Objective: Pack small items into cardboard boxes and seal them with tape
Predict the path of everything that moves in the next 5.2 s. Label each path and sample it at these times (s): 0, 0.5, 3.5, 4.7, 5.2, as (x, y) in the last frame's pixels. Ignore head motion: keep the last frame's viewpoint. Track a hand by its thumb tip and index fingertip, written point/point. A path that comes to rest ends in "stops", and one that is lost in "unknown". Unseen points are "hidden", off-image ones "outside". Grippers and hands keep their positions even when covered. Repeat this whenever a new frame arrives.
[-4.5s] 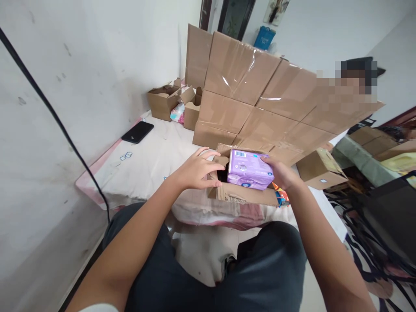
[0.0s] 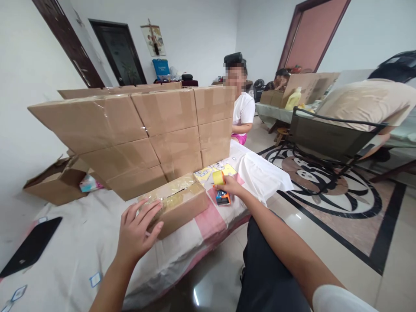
small cardboard box with shiny taped flaps: (177, 205) (171, 208) (171, 208) (171, 202) (168, 204)
orange and blue tape dispenser: (221, 187) (214, 198) (221, 174) stops
left hand: (159, 221)/(162, 206) (202, 229)/(203, 219) (198, 233)/(199, 228) (177, 219)/(173, 211) (179, 223)/(179, 216)
right hand: (215, 189)/(219, 187) (208, 191)/(208, 196) (231, 163)/(233, 164) (211, 187)/(208, 187) (183, 196)/(180, 196)

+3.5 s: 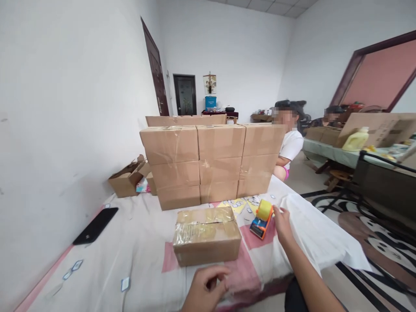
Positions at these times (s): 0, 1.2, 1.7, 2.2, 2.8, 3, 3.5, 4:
left hand: (230, 281)/(229, 274) (211, 253)/(209, 242) (212, 258)/(215, 250) (214, 261)/(220, 257) (212, 256)/(216, 245) (211, 255)/(215, 242) (213, 254)/(217, 240) (217, 251)/(218, 239)
right hand: (274, 204)/(275, 205) (257, 230)/(254, 230) (221, 227)/(218, 227) (223, 231)/(220, 229) (220, 222)/(217, 221) (218, 222)/(216, 221) (217, 223)/(213, 223) (215, 219)/(214, 220)

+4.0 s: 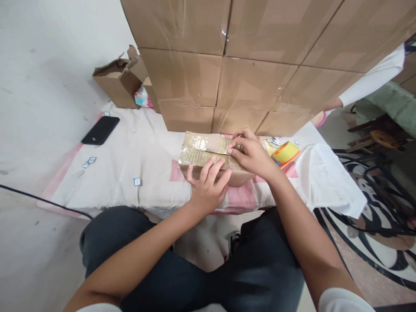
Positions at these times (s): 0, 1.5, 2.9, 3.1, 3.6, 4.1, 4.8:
small cardboard box with shiny taped flaps: (213, 158) (213, 161) (213, 155) (212, 155) (203, 157) (203, 158) (207, 156)
small white label sticker: hidden hidden (249, 172) (246, 173) (230, 187) stops
left hand: (226, 179)/(230, 170) (217, 180)/(228, 176) (220, 178)/(229, 169) (222, 183)/(228, 168) (226, 189)/(225, 175) (230, 187)/(223, 176) (227, 187)/(220, 178)
right hand: (231, 149)/(229, 151) (288, 145)/(283, 139) (248, 173)/(248, 171) (246, 173)/(245, 159) (229, 183)/(236, 176) (230, 182)/(237, 178) (229, 182)/(235, 175)

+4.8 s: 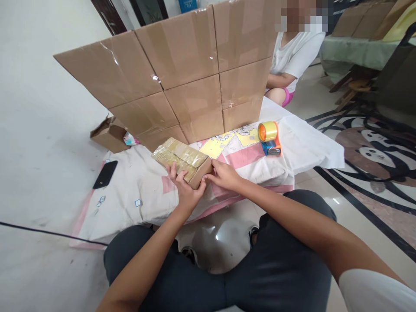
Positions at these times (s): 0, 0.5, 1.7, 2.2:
small cardboard box with shiny taped flaps: (183, 162) (191, 165) (311, 88) (303, 75)
small white label sticker: (203, 179) (209, 180) (319, 103) (309, 85)
left hand: (203, 179)/(189, 173) (205, 179)/(190, 173) (295, 115)/(291, 101) (286, 104)/(278, 89)
right hand: (205, 176)/(210, 168) (207, 176)/(213, 170) (303, 126)/(307, 123) (292, 125)/(291, 124)

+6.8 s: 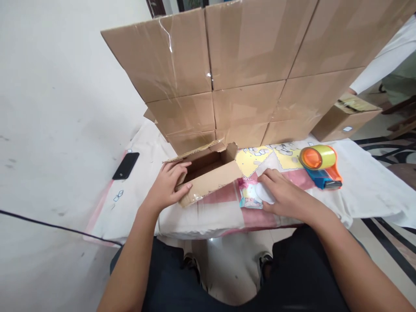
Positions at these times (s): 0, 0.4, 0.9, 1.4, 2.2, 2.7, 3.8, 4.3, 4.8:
small cardboard box with torn flaps: (205, 172) (203, 172) (206, 172) (202, 176) (199, 179) (191, 187) (201, 184) (198, 182) (197, 173)
pink and teal wipes pack: (255, 192) (255, 192) (254, 192) (255, 194) (275, 206) (284, 156) (218, 142) (207, 143) (208, 144)
left hand: (190, 183)/(188, 178) (184, 180)/(178, 173) (190, 181)/(186, 174) (170, 173)/(181, 166) (170, 171)/(173, 163) (178, 205)/(189, 194) (197, 175)/(200, 164) (197, 171)/(196, 165) (175, 162)/(172, 152)
right hand: (265, 200)/(260, 188) (268, 199)/(259, 185) (257, 195)/(253, 174) (261, 200)/(254, 179) (272, 197)/(279, 189) (317, 123)/(299, 113) (245, 132)/(233, 135) (223, 145)/(217, 147) (218, 151)/(215, 147)

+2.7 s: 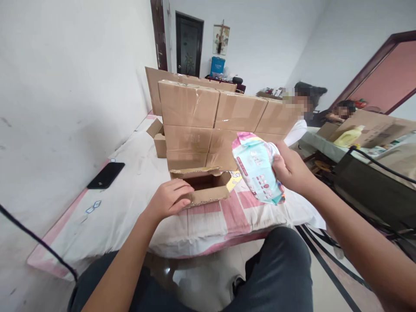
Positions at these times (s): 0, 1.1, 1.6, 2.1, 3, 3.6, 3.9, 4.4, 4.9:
small cardboard box with torn flaps: (200, 188) (197, 192) (194, 191) (193, 184) (199, 187) (202, 187) (204, 187) (201, 193) (200, 198)
pink and teal wipes pack: (258, 168) (220, 159) (210, 160) (209, 161) (191, 183) (204, 187) stops
left hand: (192, 199)/(195, 195) (197, 184)/(197, 177) (196, 181)/(192, 178) (176, 173)/(173, 165) (176, 168)/(175, 174) (184, 170)/(181, 168) (180, 171)/(178, 167) (187, 177)/(187, 178) (177, 169)/(182, 171)
right hand: (270, 154)/(263, 150) (238, 156)/(230, 157) (221, 162)/(217, 163) (217, 166)/(213, 164) (198, 190)/(199, 185) (214, 164)/(211, 162) (224, 170)/(220, 169) (230, 186)/(230, 169) (228, 191)/(225, 172)

